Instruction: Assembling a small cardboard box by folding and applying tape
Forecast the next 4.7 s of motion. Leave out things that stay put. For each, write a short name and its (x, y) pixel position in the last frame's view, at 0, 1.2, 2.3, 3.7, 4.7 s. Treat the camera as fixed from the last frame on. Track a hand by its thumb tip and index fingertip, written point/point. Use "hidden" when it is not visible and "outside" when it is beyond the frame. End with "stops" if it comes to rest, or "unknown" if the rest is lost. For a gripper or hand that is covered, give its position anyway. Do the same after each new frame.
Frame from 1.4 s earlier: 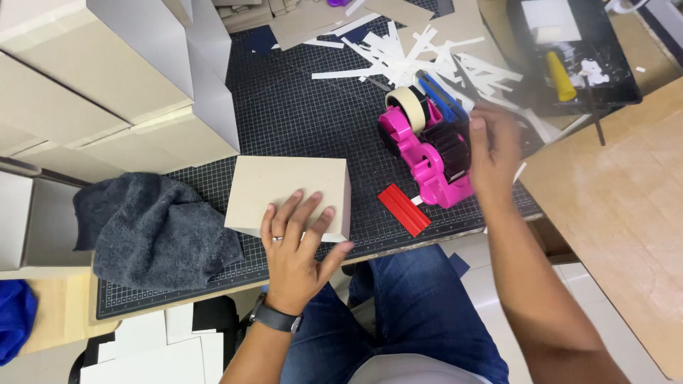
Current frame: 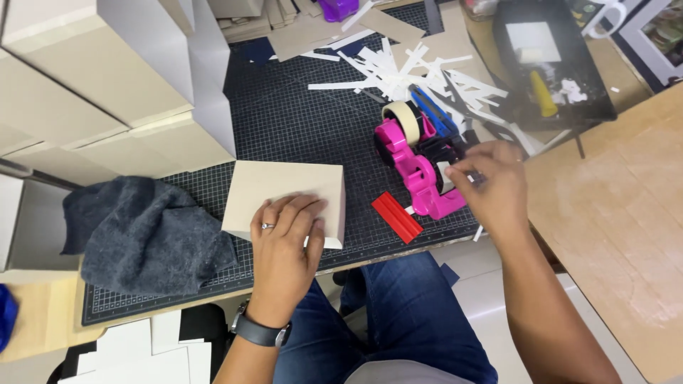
piece of masking tape: (445, 174) (342, 218) (336, 224) (339, 226) hidden
left hand: (320, 221)/(326, 204) (336, 219)/(327, 201) (334, 229)/(339, 210) (336, 233)/(328, 206) (324, 198)/(336, 177)
right hand: (450, 172)/(458, 169) (356, 220)/(349, 218) (342, 222)/(345, 225) (339, 234)/(354, 199) (454, 126)/(443, 132)

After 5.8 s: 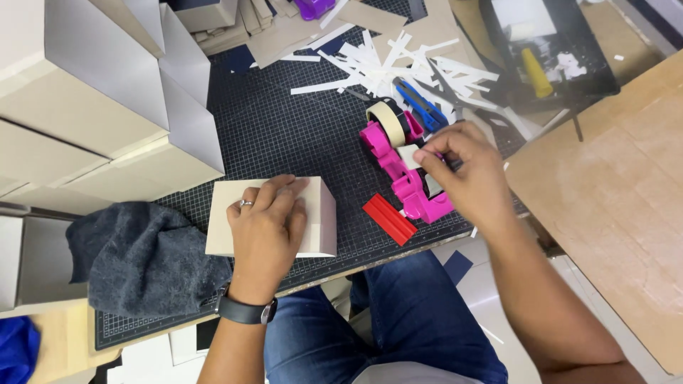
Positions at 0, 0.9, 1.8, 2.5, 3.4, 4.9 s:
small beige cardboard box: (271, 217) (271, 219) (271, 220) (271, 218) (271, 223) (259, 225)
piece of masking tape: (409, 157) (319, 190) (321, 191) (321, 192) (314, 198) hidden
piece of masking tape: (433, 185) (433, 185) (433, 185) (433, 185) (432, 186) (319, 214)
left hand: (299, 203)/(307, 187) (310, 194)/(305, 187) (314, 178)/(303, 185) (321, 195)/(307, 190) (308, 181)/(300, 186) (300, 217)/(299, 197)
right hand: (419, 156)/(423, 153) (336, 192)/(330, 192) (335, 189)/(332, 194) (331, 192)/(333, 199) (439, 186)/(445, 183) (334, 210)/(329, 208)

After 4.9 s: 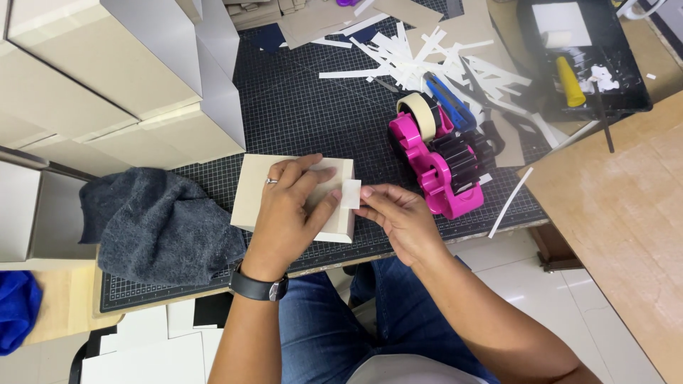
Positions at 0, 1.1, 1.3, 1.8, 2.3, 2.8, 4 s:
small beige cardboard box: (293, 196) (294, 196) (294, 197) (296, 198) (299, 200) (292, 204) (260, 194)
red plastic scraper: (434, 213) (434, 213) (434, 213) (405, 199) (397, 210) (343, 193) (369, 176)
left hand: (335, 193)/(334, 174) (353, 195)/(335, 180) (352, 197)/(334, 178) (353, 187)/(332, 172) (359, 275)/(347, 259) (361, 206)/(361, 186) (336, 220)/(331, 211)
right hand: (364, 192)/(358, 190) (353, 197)/(355, 196) (356, 197)/(370, 192) (385, 214)/(385, 204) (394, 222)/(398, 193) (353, 192)/(340, 164) (376, 185)/(375, 154)

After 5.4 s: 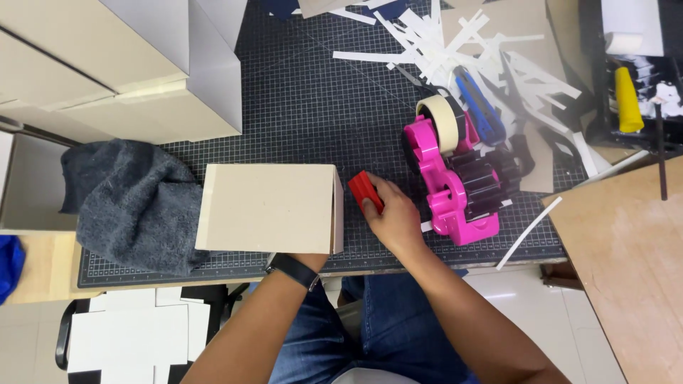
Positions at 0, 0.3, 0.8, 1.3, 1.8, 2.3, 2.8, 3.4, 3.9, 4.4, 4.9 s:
small beige cardboard box: (270, 208) (273, 205) (282, 197) (286, 194) (286, 197) (286, 199) (294, 197) (294, 192) (279, 235) (313, 263) (326, 269)
red plastic scraper: (365, 192) (364, 192) (367, 198) (367, 201) (368, 200) (369, 201) (372, 203) (381, 204) (386, 234) (378, 250) (369, 225)
left hand: (322, 277)/(310, 257) (315, 279)/(305, 259) (310, 284)/(300, 266) (313, 282)/(305, 266) (315, 279)/(308, 265) (321, 271)/(315, 258) (341, 227)/(335, 216) (361, 248)/(340, 208) (231, 239)/(291, 212) (303, 252)/(314, 230) (332, 281)/(337, 236)
right hand: (366, 201)/(365, 174) (364, 201)/(365, 174) (365, 197)/(365, 173) (365, 199)/(365, 175) (364, 200)/(365, 176) (364, 201)/(365, 176) (364, 203)/(364, 179) (377, 204)/(382, 182) (383, 231)/(398, 201) (368, 249)/(389, 207) (371, 221)/(380, 184)

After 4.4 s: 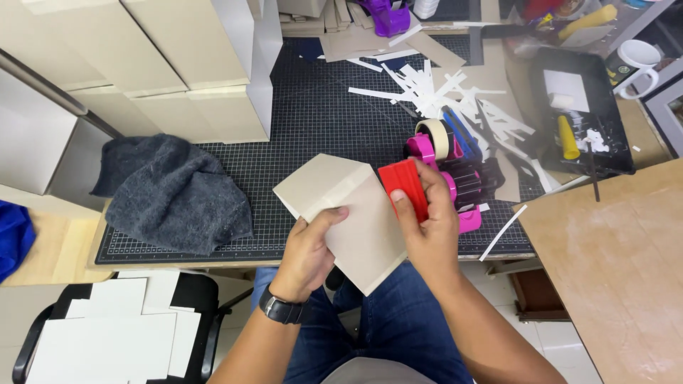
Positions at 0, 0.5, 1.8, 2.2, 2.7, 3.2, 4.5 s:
small beige cardboard box: (344, 220) (354, 224) (289, 195) (303, 177) (311, 180) (307, 176) (300, 177)
red plastic scraper: (404, 191) (406, 158) (391, 203) stops
thin dark glue brush: (593, 172) (593, 172) (593, 172) (593, 172) (593, 172) (596, 160) (643, 160)
left hand: (340, 204)/(344, 195) (361, 229)/(362, 201) (337, 273)/(343, 242) (283, 217)/(273, 178) (337, 214)/(337, 155) (359, 182)/(343, 179) (362, 152)/(345, 164)
right hand: (396, 193)/(413, 161) (405, 162)/(417, 128) (352, 236)/(362, 205) (360, 187)/(370, 159) (605, 204)/(620, 193) (597, 170)/(600, 165) (648, 150)/(649, 144)

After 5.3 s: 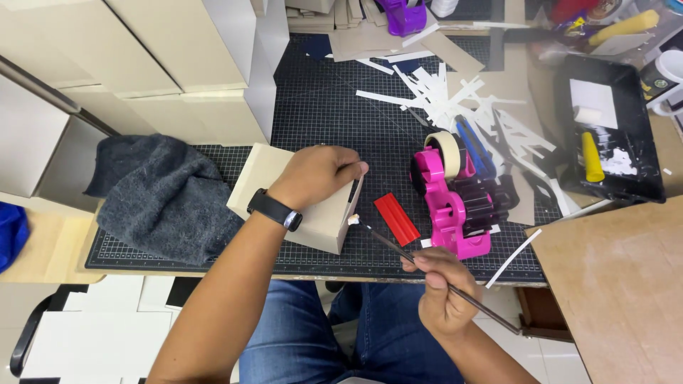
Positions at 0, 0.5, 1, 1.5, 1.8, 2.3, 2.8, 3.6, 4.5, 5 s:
thin dark glue brush: (438, 275) (425, 279) (437, 291) (435, 231) (446, 214) (440, 209) (442, 191) (453, 162) (449, 213) (448, 210)
left hand: (365, 166)/(345, 182) (367, 167)/(343, 181) (368, 167)/(349, 183) (366, 148)/(358, 184) (365, 145)/(359, 185) (367, 142)/(351, 184) stops
right hand: (433, 275)/(421, 263) (422, 275)/(410, 264) (435, 293)/(421, 283) (446, 232)/(426, 225) (452, 214)/(432, 209) (450, 210)/(428, 204) (485, 187)/(457, 187) (477, 149)/(454, 156) (454, 212)/(433, 206) (455, 209)/(434, 204)

